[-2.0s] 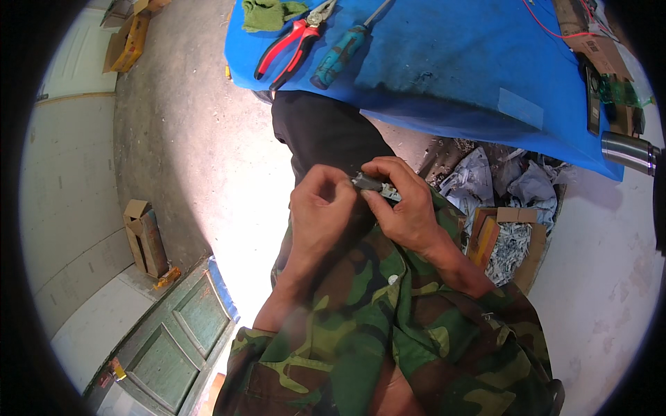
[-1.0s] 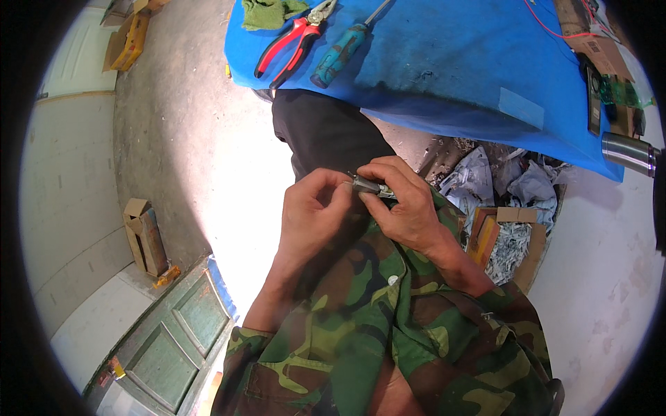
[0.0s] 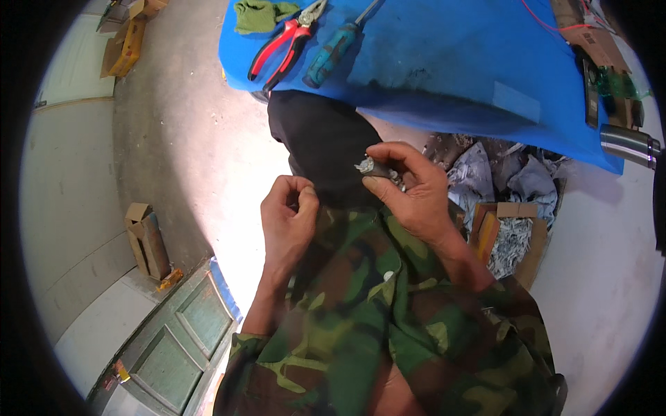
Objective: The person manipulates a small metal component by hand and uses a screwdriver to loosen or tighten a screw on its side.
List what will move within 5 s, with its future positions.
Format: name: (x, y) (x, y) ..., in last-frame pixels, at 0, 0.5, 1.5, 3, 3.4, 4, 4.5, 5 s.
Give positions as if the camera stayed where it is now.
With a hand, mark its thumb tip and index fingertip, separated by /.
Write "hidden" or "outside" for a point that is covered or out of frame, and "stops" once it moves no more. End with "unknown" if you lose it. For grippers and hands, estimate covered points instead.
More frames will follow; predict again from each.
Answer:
small grey metal component: (377, 170) (368, 174) (364, 181) (360, 191) (362, 192) (364, 186) (370, 179) (363, 180)
left hand: (308, 189)/(309, 194) (310, 183)/(309, 175) (344, 180)/(337, 180) (330, 189)/(329, 178) (333, 187)/(332, 181) (337, 187)/(346, 173) (341, 193)/(350, 164) (345, 199)/(334, 163)
right hand: (368, 186)/(370, 156) (364, 190)/(363, 158) (360, 182)/(363, 167) (356, 200)/(353, 181) (356, 200)/(353, 181) (354, 191)/(357, 174) (359, 183)/(359, 166) (363, 191)/(363, 170)

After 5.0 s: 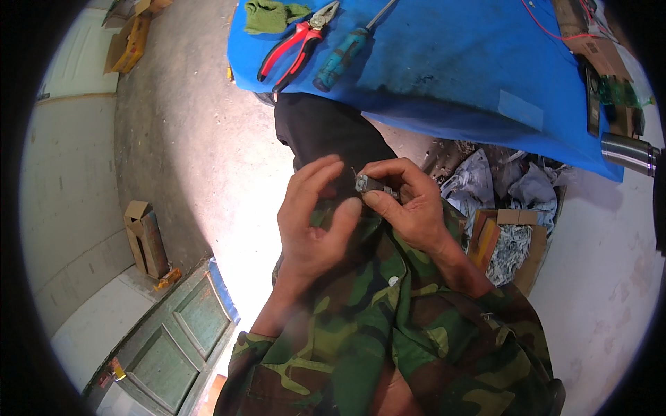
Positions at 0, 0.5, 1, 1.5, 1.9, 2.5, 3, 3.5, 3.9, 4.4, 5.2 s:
small grey metal component: (368, 184) (364, 188) (362, 189) (361, 187) (365, 187) (367, 187) (368, 187) (369, 185) (374, 173) (386, 169) (366, 184)
left hand: (350, 202)/(340, 166) (354, 197)/(351, 185) (340, 192)/(341, 172) (342, 193)/(345, 183) (347, 197)/(349, 187) (356, 202)/(355, 191) (357, 208)/(352, 187) (358, 202)/(360, 186) (359, 204)/(347, 173) (379, 199)/(369, 180) (341, 197)/(344, 181)
right hand: (368, 195)/(369, 174) (365, 200)/(366, 178) (365, 202)/(362, 178) (368, 199)/(363, 173) (370, 200)/(364, 174) (372, 198)/(366, 174) (376, 199)/(368, 174) (374, 197)/(368, 171) (382, 183)/(370, 161) (402, 159)/(391, 140) (371, 196)/(369, 171)

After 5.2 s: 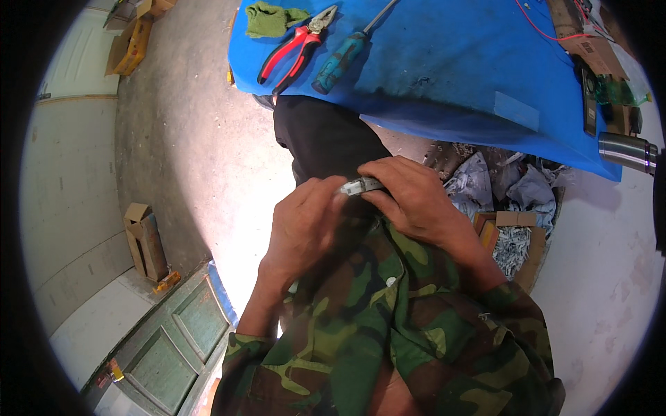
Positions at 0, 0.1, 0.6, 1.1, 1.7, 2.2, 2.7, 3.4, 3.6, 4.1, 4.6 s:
small grey metal component: (364, 185) (360, 186) (354, 201) (348, 193) (342, 171) (345, 161) (345, 158) (340, 159) (343, 158) (342, 163) (348, 173)
left hand: (340, 198)/(343, 182) (337, 200)/(340, 183) (336, 213)/(335, 189) (333, 206)/(316, 199) (332, 184)/(311, 194) (335, 173)/(317, 186) (337, 167)/(324, 183) (334, 171)/(329, 183) (337, 171)/(332, 182) (324, 172)/(338, 186) (331, 186)/(331, 186)
right hand: (369, 197)/(367, 172) (366, 198)/(364, 174) (364, 204)/(357, 205) (353, 205)/(351, 183) (345, 183)/(351, 166) (346, 173)/(354, 159) (347, 167)/(355, 153) (340, 167)/(351, 157) (343, 165)/(353, 157) (343, 171)/(351, 160) (347, 183)/(344, 165)

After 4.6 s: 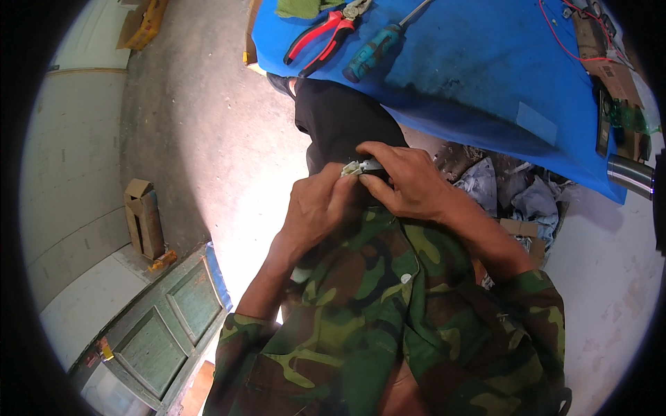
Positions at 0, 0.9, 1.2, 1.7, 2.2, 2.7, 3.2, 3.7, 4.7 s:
small grey metal component: (367, 165) (362, 150) (358, 161) (361, 162) (361, 171) (367, 193) (365, 176) (366, 176) (366, 181)
white plastic insert piece: hidden hidden hidden hidden (332, 174) (356, 189) (352, 175) (332, 177) (323, 190)
left hand: (348, 177)/(348, 177) (348, 163)/(342, 159) (349, 171)/(334, 178) (354, 173)/(341, 177) (347, 181)/(343, 167) (353, 187)/(354, 211) (346, 169)/(358, 194) (342, 179)/(341, 176) (338, 190)/(335, 184)
right hand: (366, 176)/(365, 157) (364, 160)/(368, 148) (363, 167)/(364, 154) (367, 168)/(366, 156) (364, 183)/(367, 175) (372, 185)/(372, 211) (374, 167)/(371, 193) (373, 179)/(359, 181) (359, 197)/(353, 174)

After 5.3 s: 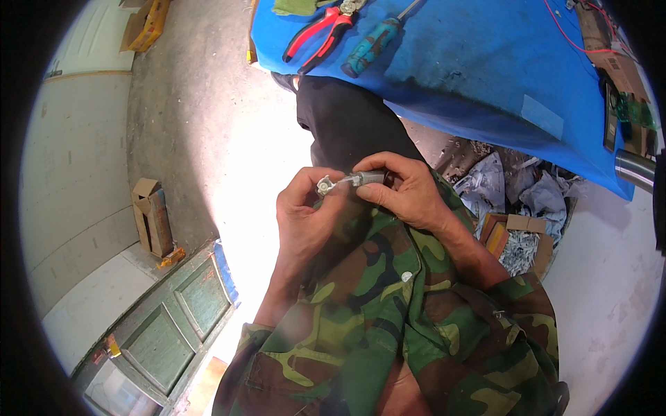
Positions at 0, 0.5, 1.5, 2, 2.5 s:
small grey metal component: (370, 178) (365, 173) (488, 83) (464, 67) (448, 52)
white plastic insert piece: (325, 186) (323, 180) (305, 144) (278, 81) outside
left hand: (341, 184)/(338, 179) (342, 180)/(340, 173) (324, 150)/(315, 130) (292, 92)/(290, 70) outside
right hand: (360, 191)/(355, 173) (363, 185)/(355, 172) (484, 91)/(490, 75) (461, 77)/(471, 61) (447, 69)/(457, 62)

